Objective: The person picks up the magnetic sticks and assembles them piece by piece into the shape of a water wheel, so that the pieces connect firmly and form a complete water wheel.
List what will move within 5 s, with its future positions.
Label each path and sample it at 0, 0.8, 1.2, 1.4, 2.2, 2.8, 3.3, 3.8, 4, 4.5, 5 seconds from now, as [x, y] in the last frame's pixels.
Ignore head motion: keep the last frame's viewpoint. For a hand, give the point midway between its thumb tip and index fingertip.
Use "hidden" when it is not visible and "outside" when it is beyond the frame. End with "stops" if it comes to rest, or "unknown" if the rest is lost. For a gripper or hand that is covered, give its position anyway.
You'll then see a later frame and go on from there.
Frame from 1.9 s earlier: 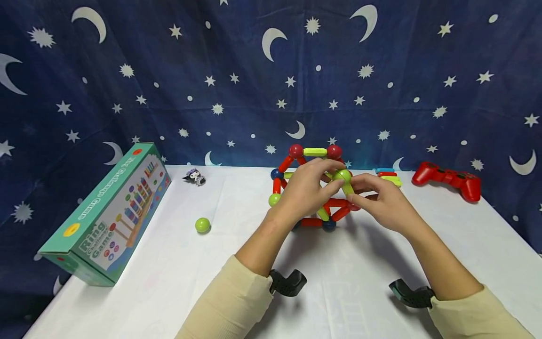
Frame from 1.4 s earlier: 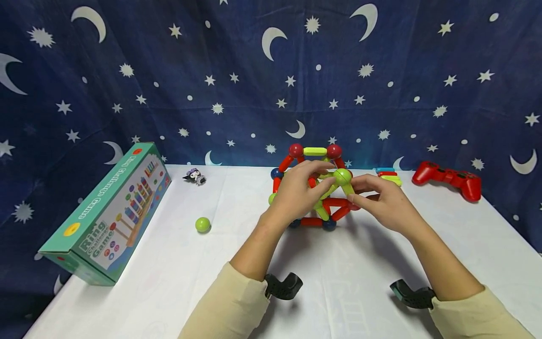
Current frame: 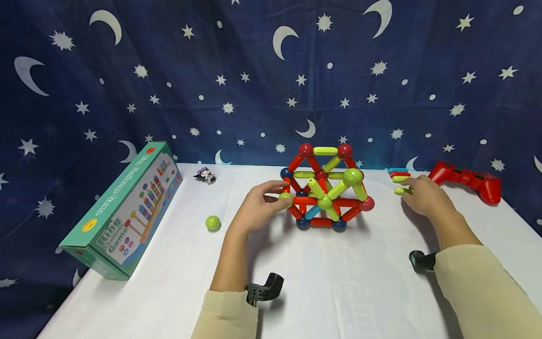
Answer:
green magnetic ball: [213, 223] [213, 223] [213, 223] [213, 223] [213, 223] [213, 223] [216, 221] [256, 188] [276, 175] [309, 171] [309, 175]
lime green magnetic stick: [403, 191] [401, 169] [370, 152] [346, 150] [299, 177] [295, 184] [297, 188] stops
left hand: [292, 192] [290, 199] [288, 199] [287, 200] [259, 192] [219, 215] [221, 222] [261, 187] [280, 173] [313, 171] [313, 174]
right hand: [409, 194] [396, 167] [367, 152] [343, 152] [297, 182] [294, 189] [296, 192] [309, 188] [313, 191] [324, 195] [329, 192]

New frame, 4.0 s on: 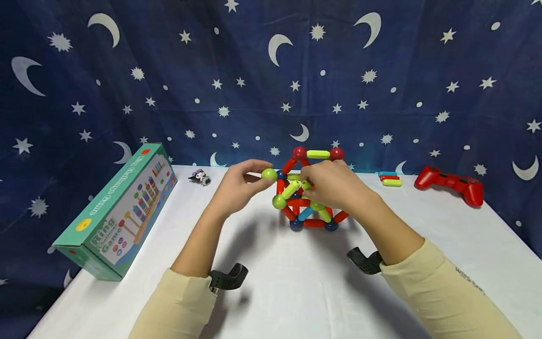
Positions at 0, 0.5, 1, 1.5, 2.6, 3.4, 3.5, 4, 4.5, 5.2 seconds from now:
green magnetic ball: [269, 176] [301, 173] [301, 176] stops
lime green magnetic stick: [392, 183] [392, 183] [392, 183] [392, 183] [392, 183] [390, 186] [392, 189] [380, 199] [368, 175] [308, 153]
left hand: [273, 175] [305, 172] [305, 176] [296, 183] [288, 195] stops
right hand: [305, 192] [315, 197] [320, 194] [335, 179] [395, 190] [399, 192] [399, 194] [383, 203] [368, 173] [310, 148]

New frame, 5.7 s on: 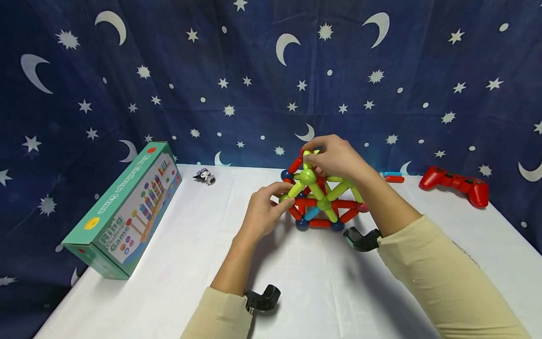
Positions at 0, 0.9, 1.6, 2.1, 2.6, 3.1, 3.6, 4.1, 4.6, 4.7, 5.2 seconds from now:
red magnetic stick: [395, 179] [395, 179] [395, 179] [395, 179] [392, 179] [391, 184] [385, 179] [373, 171] [362, 163] [360, 160] [350, 163]
right hand: [306, 155] [340, 143] [394, 183] [404, 184] [400, 182] [396, 187] [389, 183] [370, 165] [360, 154] [359, 150] [348, 154]

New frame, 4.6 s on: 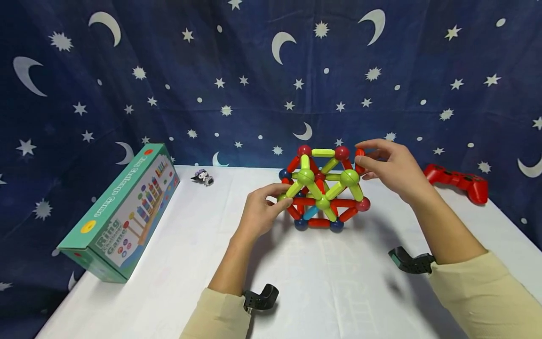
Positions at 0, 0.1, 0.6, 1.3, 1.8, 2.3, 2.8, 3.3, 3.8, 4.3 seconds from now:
red magnetic stick: [360, 161] [358, 158] [348, 161] stops
light blue magnetic stick: [389, 172] [389, 172] [389, 172] [389, 172] [389, 172] [389, 172] [387, 172] [386, 181] [385, 183] [378, 168]
right hand: [358, 152] [357, 149] [346, 153] [341, 158] [364, 151] [394, 177] [392, 176] [391, 183] [387, 183] [376, 168]

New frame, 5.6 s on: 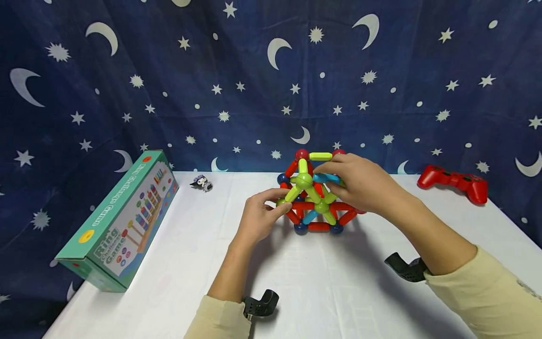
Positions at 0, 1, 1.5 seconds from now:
left hand: [294, 199] [294, 198] [301, 187]
right hand: [324, 184] [331, 183] [336, 184]

